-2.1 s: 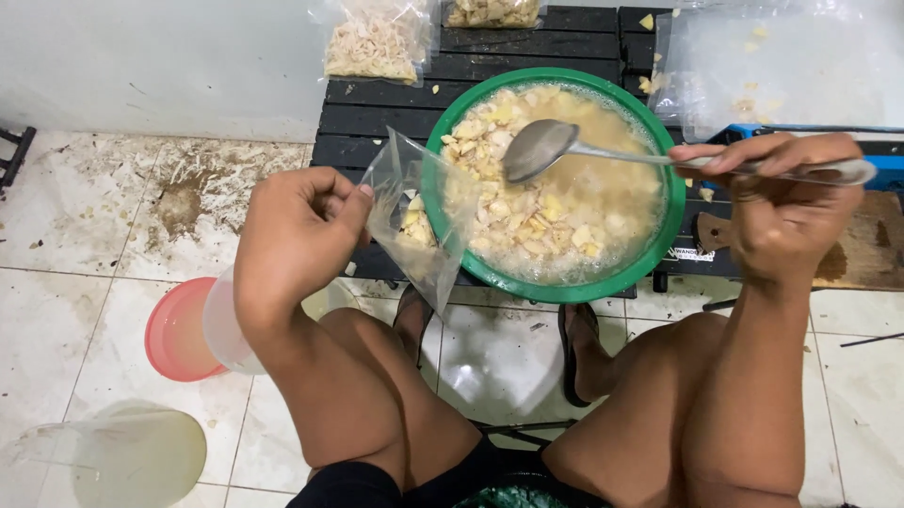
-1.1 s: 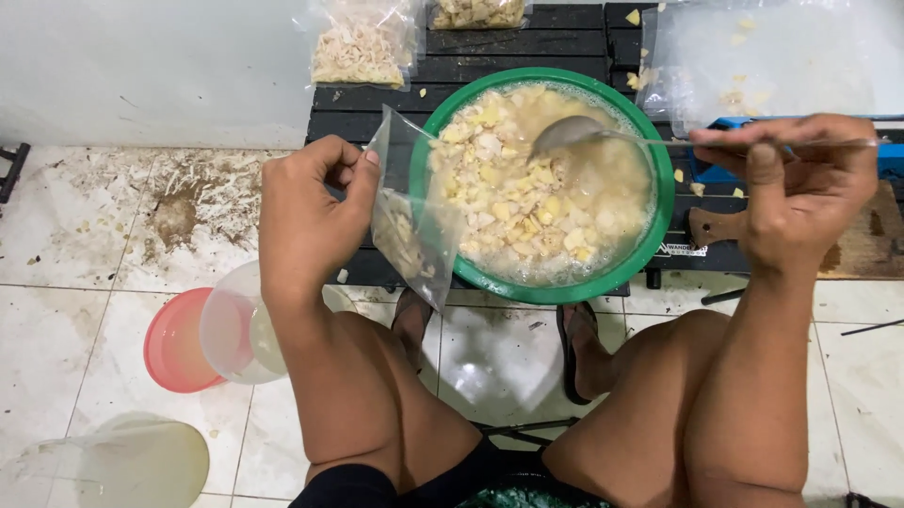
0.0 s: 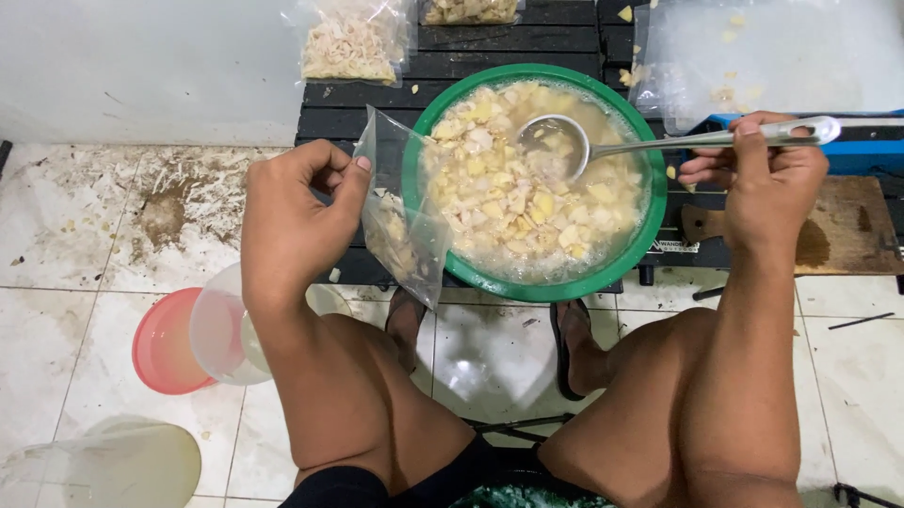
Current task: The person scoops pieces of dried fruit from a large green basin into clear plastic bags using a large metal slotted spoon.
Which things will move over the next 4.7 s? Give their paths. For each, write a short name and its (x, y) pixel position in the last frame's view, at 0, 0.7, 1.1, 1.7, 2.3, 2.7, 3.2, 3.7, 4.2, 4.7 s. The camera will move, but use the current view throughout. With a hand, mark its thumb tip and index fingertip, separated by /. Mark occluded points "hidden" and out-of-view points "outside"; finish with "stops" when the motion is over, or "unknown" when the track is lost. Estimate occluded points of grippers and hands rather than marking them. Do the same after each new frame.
right hand: (748, 116)/(730, 128) (729, 125)/(716, 133) (766, 111)/(742, 128) (728, 122)/(707, 137) (720, 131)/(706, 137) (720, 131)/(706, 137) (719, 130)/(707, 138) (739, 136)/(726, 140) stops

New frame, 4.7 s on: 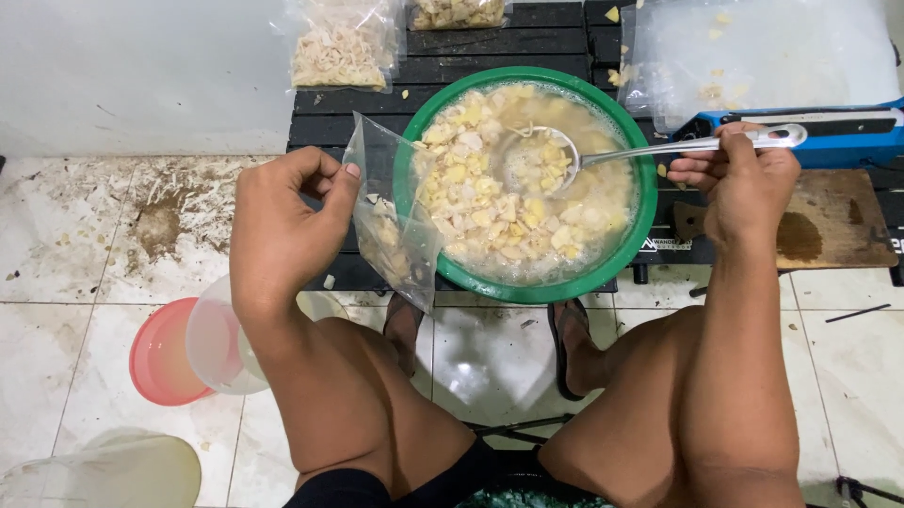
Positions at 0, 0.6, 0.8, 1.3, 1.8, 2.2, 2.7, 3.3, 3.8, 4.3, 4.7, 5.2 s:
metal slotted spoon: (610, 155) (610, 159) (610, 158) (620, 148) (598, 151) (593, 156) (606, 155) (606, 150) (607, 145) (611, 140) (626, 129) (624, 134)
clear plastic bag partly filled with fruit pieces: (391, 219) (391, 219) (392, 219) (391, 219) (392, 218) (389, 219) (389, 220) (389, 219) (387, 220) (388, 218) (382, 211) (380, 205)
left hand: (348, 170)/(342, 202) (346, 169)/(341, 203) (347, 170)/(343, 200) (347, 171)/(342, 202) (347, 170)/(340, 203) (344, 170)/(340, 201) (342, 170)/(338, 201) (343, 170)/(340, 202) (341, 170)/(339, 200) (343, 170)/(338, 201) (318, 149)/(319, 183) (331, 134)/(326, 171)
right hand: (723, 132)/(711, 136) (725, 131)/(711, 139) (725, 133)/(712, 138) (736, 123)/(715, 142) (713, 129)/(697, 135) (706, 134)/(691, 138) (725, 134)/(712, 138) (722, 132)/(705, 136) (723, 131)/(712, 133) (737, 132)/(726, 134) (760, 130)/(744, 129) (763, 128)/(747, 130)

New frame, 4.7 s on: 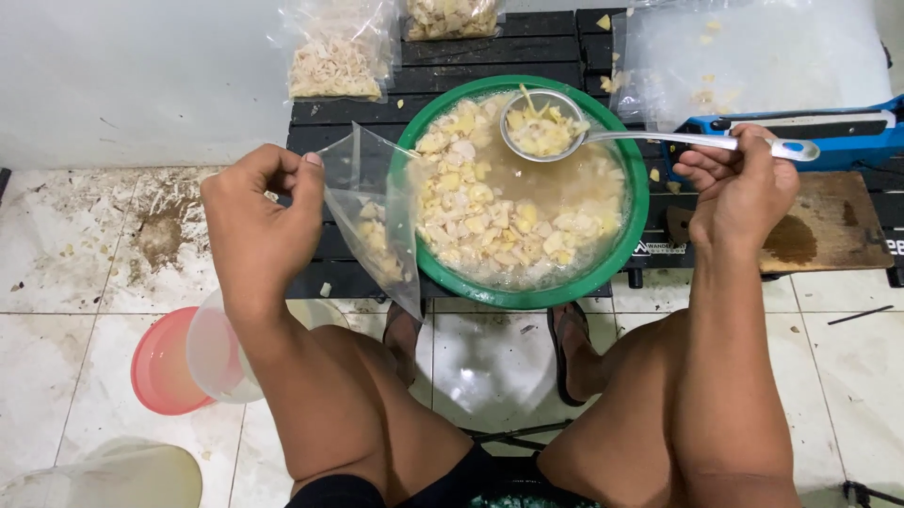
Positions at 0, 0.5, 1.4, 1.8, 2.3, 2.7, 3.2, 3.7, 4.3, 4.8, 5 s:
left hand: (310, 162)/(311, 194) (322, 146)/(318, 183) (241, 125)/(259, 153) (206, 176)/(223, 183) (196, 170)/(216, 180) (217, 161)/(232, 172) (230, 157)/(243, 167) stops
right hand: (748, 135)/(732, 135) (751, 133)/(735, 135) (761, 142)/(750, 137) (758, 137)/(747, 134) (742, 143)/(732, 140) (741, 141)/(732, 137) (742, 140)/(731, 136) (723, 142)/(715, 140) (717, 144)/(707, 142) (724, 144)/(717, 141) (728, 145)/(720, 142)

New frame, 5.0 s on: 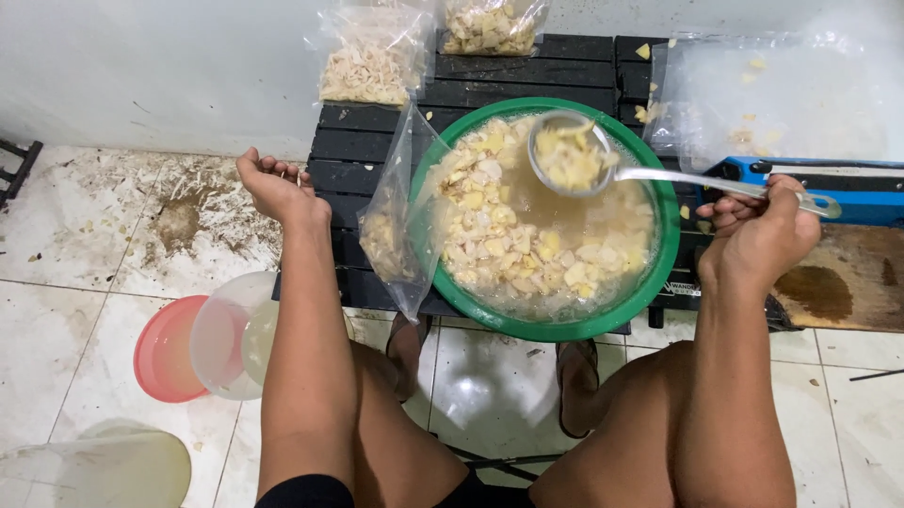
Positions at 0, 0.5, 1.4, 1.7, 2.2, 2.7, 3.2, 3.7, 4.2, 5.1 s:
right hand: (771, 190)/(763, 185) (770, 185)/(763, 181) (767, 187)/(761, 180) (769, 184)/(761, 179) (778, 183)/(767, 182) (785, 186)/(776, 182) (796, 179)/(784, 180) (789, 178)/(775, 179) (786, 179)/(774, 179) (770, 180)/(758, 180)

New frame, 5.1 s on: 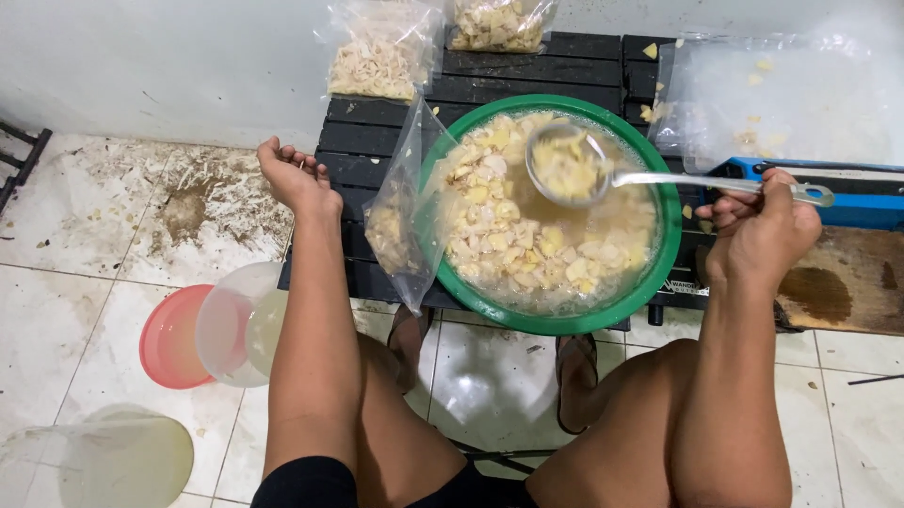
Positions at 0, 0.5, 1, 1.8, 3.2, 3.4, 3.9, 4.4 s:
metal slotted spoon: (641, 178) (645, 176) (645, 174) (641, 171) (671, 168) (656, 165) (681, 158) (655, 173)
right hand: (771, 182)/(760, 181) (780, 182)/(769, 180) (787, 177)/(772, 176) (785, 180)/(772, 180) (810, 189)/(796, 186) (804, 187)/(787, 188) (817, 192)/(802, 187) (801, 190)/(792, 186)

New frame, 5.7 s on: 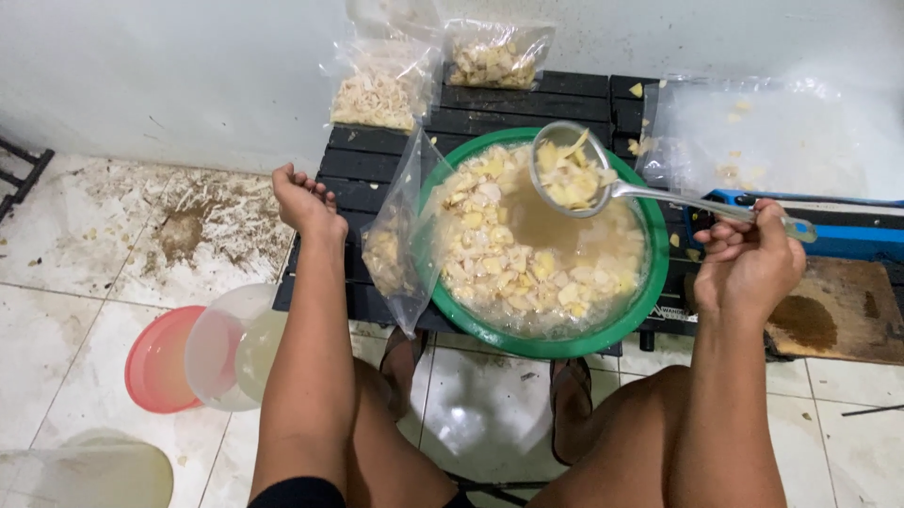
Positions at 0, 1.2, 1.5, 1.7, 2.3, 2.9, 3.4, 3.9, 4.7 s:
left hand: (292, 167)/(300, 179) (291, 167)/(299, 179) (299, 166)/(306, 179) (299, 166)/(305, 179) (292, 165)/(300, 178) (291, 166)/(298, 177) (293, 165)/(300, 176) (302, 151)/(312, 158) (359, 205)/(369, 201)

